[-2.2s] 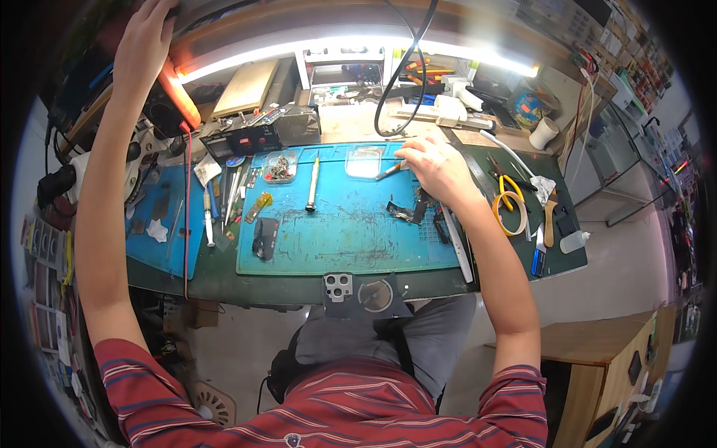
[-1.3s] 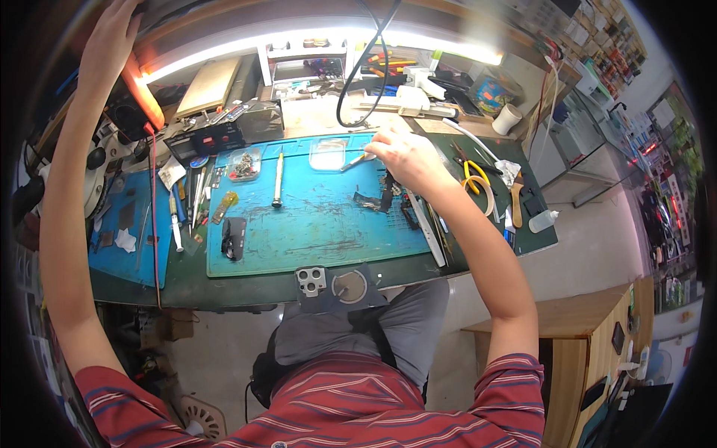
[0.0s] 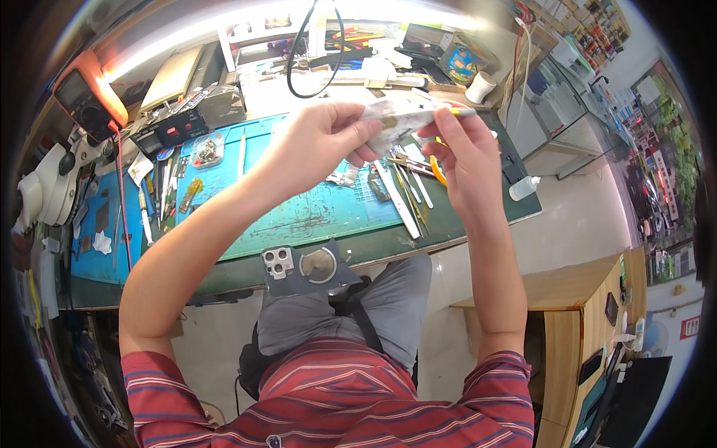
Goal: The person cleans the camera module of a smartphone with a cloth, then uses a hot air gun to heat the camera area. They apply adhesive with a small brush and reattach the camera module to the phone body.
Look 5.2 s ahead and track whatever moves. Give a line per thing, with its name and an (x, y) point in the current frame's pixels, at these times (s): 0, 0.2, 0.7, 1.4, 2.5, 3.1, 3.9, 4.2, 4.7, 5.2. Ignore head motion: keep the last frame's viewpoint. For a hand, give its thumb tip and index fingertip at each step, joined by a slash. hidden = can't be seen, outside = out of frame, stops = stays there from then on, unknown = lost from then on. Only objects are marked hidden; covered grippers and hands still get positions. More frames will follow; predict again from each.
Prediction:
small white cleaning cloth: (392, 123) (368, 117) (343, 119) (328, 145) (366, 219) (374, 226) (387, 212) (392, 216) (396, 201) (426, 199)
thin yellow-handled brush: (435, 114) (396, 114) (362, 130) (350, 133) stops
slim metal tool with yellow band: (411, 188) (411, 188) (413, 188) (417, 188) (443, 255) (420, 261) (439, 257) (425, 258) (427, 255) (451, 243)
left hand: (378, 127)/(381, 134) (354, 112)/(358, 118) (328, 114)/(325, 107) (329, 127)/(331, 134) (355, 194)/(370, 190) (360, 205)/(362, 204) (372, 207)/(384, 198) (377, 229)/(379, 222) (391, 253)/(388, 248) unknown
right hand: (442, 110)/(430, 107) (418, 125)/(414, 130) (416, 192)/(424, 192) (423, 209)/(426, 202) (395, 229)/(397, 216) (390, 245)/(383, 230) (416, 239)/(406, 217) (396, 235)/(406, 217) (398, 228)/(400, 216) (423, 216)/(422, 205)

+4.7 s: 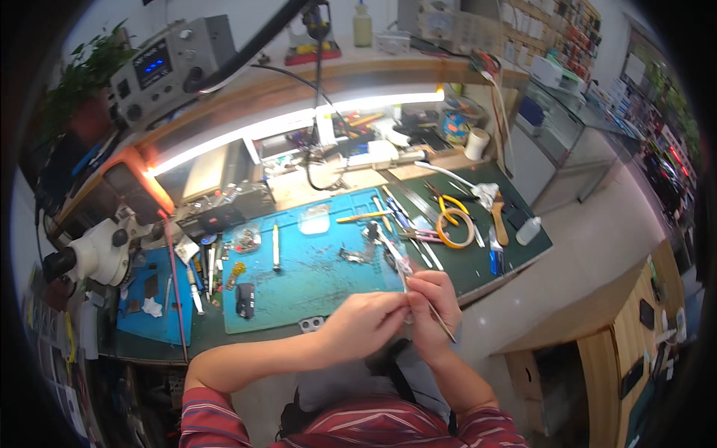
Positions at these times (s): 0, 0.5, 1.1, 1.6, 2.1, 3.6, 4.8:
small white cleaning cloth: (403, 271) (431, 265) (445, 258) (447, 262) (408, 287) (338, 375) (349, 343)
slim metal tool with yellow band: (434, 311) (457, 298) (476, 280) (464, 282) (455, 297) (380, 375) (384, 360)
black hot air gun: hidden outside outside hidden hidden hidden (254, 253)
left hand: (405, 313)/(403, 310) (203, 63)/(216, 45) outside unknown
right hand: (407, 293)/(409, 283) (431, 279)/(429, 270) (457, 268)/(452, 261) (457, 280)/(451, 265) (427, 292)/(422, 284) (352, 379)/(348, 377) (366, 358)/(357, 350)

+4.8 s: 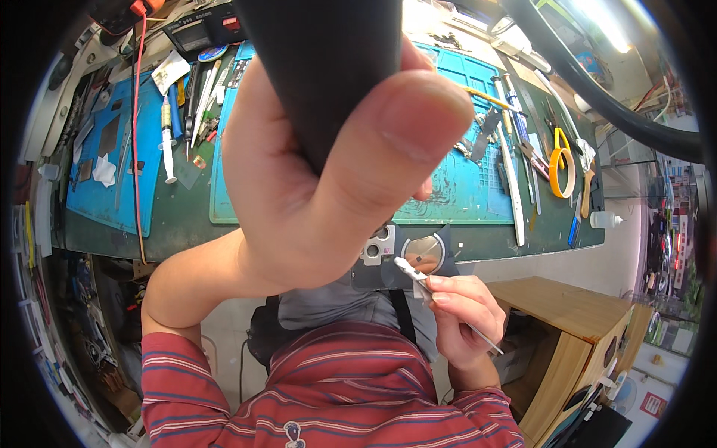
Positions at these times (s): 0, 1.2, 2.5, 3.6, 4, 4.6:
small white cleaning cloth: (412, 274) (402, 256) (413, 260) (442, 267) stops
slim metal tool with yellow band: (462, 318) (441, 315) (443, 324) (462, 328) stops
black hot air gun: (330, 78) (376, 147) (381, 123) (347, 138) (349, 133) (350, 128)
left hand: (243, 78)/(422, 31) (119, 59)/(422, 39) (210, 267)/(441, 82) (300, 256)/(400, 93) (322, 259)/(403, 96) (331, 254)/(399, 93)
right hand: (427, 301)/(432, 295) (413, 292)/(415, 279) (421, 297)/(425, 290) (437, 298)/(452, 296) stops

